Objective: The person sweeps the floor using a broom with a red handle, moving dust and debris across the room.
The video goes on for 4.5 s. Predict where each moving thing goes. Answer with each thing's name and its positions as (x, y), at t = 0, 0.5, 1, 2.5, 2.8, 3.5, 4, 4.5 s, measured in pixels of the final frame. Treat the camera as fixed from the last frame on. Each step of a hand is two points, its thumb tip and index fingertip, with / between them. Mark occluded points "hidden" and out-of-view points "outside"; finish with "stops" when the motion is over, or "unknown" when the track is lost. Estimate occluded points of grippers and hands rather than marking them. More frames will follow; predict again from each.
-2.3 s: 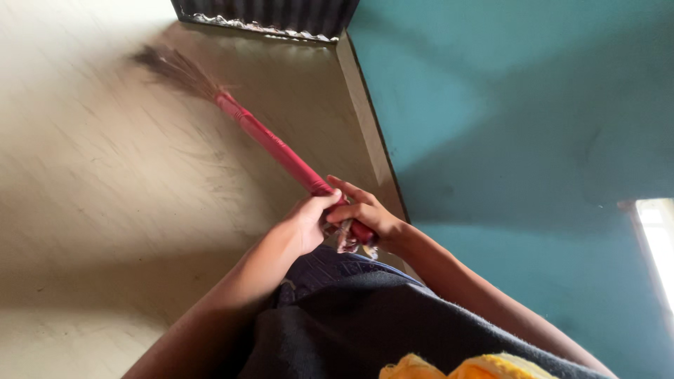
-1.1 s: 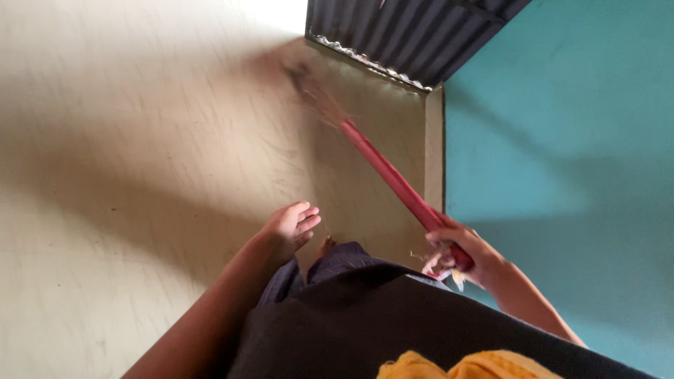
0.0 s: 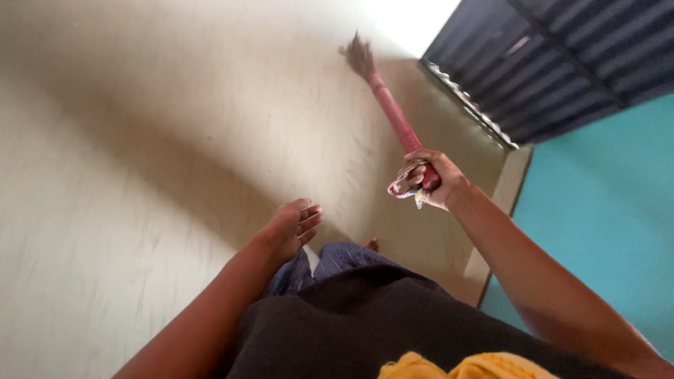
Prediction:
grass broom with red handle: (391, 109) (254, 228) (266, 269) (270, 190) (237, 166) outside (161, 256) outside
left hand: (306, 203)/(312, 206) (228, 246)/(229, 236) (229, 293)/(225, 283) (265, 321)/(257, 314) (240, 312)/(242, 304) (221, 299)/(241, 302) (212, 257)/(227, 264) (154, 337)/(176, 328)
right hand: (410, 155)/(421, 158) (355, 245)/(342, 227) (336, 244)/(331, 245) (313, 178)/(322, 181) (284, 169)/(296, 164) (219, 357)/(217, 356) (195, 305)/(191, 295) (154, 377)/(157, 367)

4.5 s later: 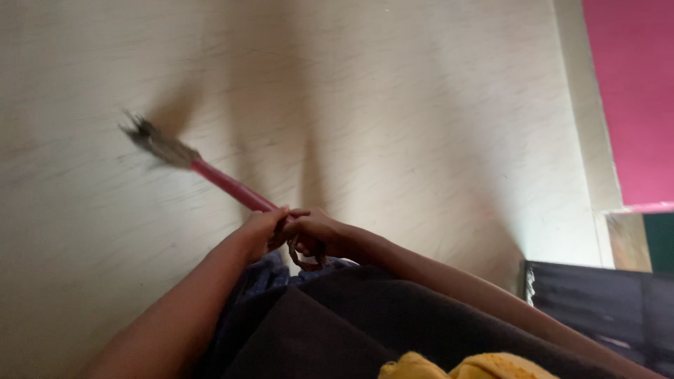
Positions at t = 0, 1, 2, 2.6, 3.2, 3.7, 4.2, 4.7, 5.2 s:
grass broom with red handle: (222, 181) (311, 111) (368, 123) (259, 73) outside outside outside outside outside
left hand: (286, 208)/(294, 219) (214, 178)/(219, 175) (218, 144)/(222, 143) (226, 72)/(232, 75) outside outside outside outside outside
right hand: (284, 234)/(279, 228) (370, 179)/(368, 180) (375, 149)/(375, 161) (293, 116)/(306, 134) outside outside outside outside outside

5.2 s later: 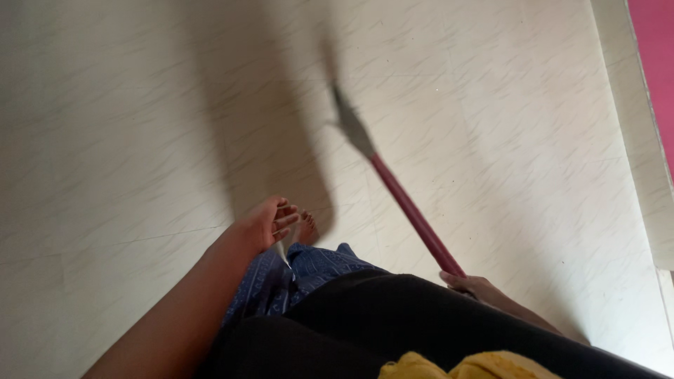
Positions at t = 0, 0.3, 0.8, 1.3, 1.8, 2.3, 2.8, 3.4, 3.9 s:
grass broom with red handle: (396, 189) (365, 230) (412, 185) (135, 60) (199, 85) (290, 13) (374, 60) (440, 12) outside
left hand: (281, 202)/(289, 205) (276, 189)/(285, 194) (244, 139)/(253, 146) (213, 101)/(224, 135) (233, 129)/(232, 146) (325, 90)/(327, 103) (389, 106)/(386, 121) (433, 44)/(422, 72) (337, 41)/(332, 52)
right hand: (441, 278)/(447, 288) (440, 292)/(445, 300) (380, 269)/(383, 274) (180, 111)/(187, 116) (204, 136)/(204, 143) (303, 97)/(302, 98) (383, 111)/(384, 117) (443, 87)/(443, 93) (334, 27)/(333, 34)

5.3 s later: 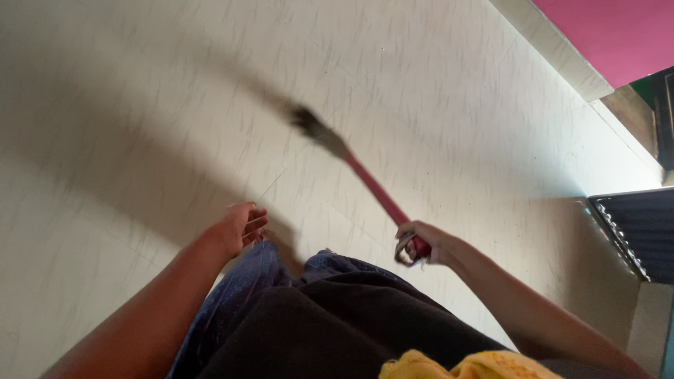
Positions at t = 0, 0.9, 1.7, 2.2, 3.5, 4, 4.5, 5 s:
grass broom with red handle: (364, 177) (219, 166) outside (180, 31) (210, 9) outside outside outside
left hand: (251, 207)/(258, 207) (266, 167)/(273, 172) (362, 26)/(337, 48) (264, 30)/(276, 60) (251, 16)/(243, 33) (239, 9)/(241, 25) (210, 7)/(210, 27) outside/(188, 7)
right hand: (396, 236)/(400, 239) (297, 187)/(300, 189) (348, 49)/(344, 57) (265, 56)/(266, 64) (276, 61)/(275, 69) (304, 29)/(305, 37) (227, 12)/(233, 26) outside

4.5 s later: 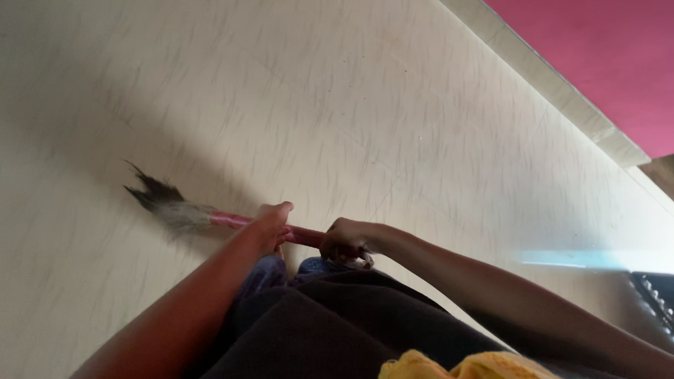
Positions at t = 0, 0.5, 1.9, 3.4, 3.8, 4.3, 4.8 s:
grass broom with red handle: (242, 223) (311, 140) (279, 74) outside outside outside outside
left hand: (289, 207)/(285, 217) (261, 196)/(265, 204) (266, 116)/(266, 126) (249, 47)/(252, 60) (190, 15)/(193, 32) (209, 46)/(203, 68) outside
right hand: (323, 253)/(325, 255) (335, 184)/(343, 184) (322, 113)/(324, 126) (211, 5)/(207, 19) (156, 2)/(168, 16) (169, 1)/(165, 17) outside

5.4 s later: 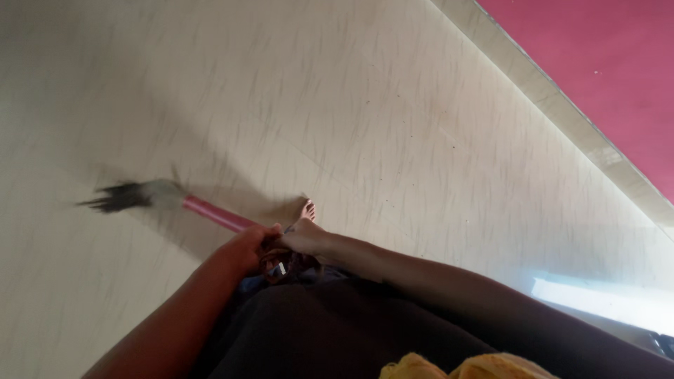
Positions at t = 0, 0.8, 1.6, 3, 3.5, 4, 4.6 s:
grass broom with red handle: (205, 210) (234, 98) (157, 79) outside (98, 8) outside outside
left hand: (280, 224)/(286, 236) (290, 144)/(301, 159) (237, 121)/(245, 142) (124, 46)/(136, 59) (168, 22)/(183, 38) (242, 35)/(245, 52) outside
right hand: (271, 241)/(283, 253) (298, 178)/(304, 175) (211, 136)/(219, 139) (116, 59)/(109, 47) (159, 34)/(161, 47) (233, 4)/(238, 31) outside

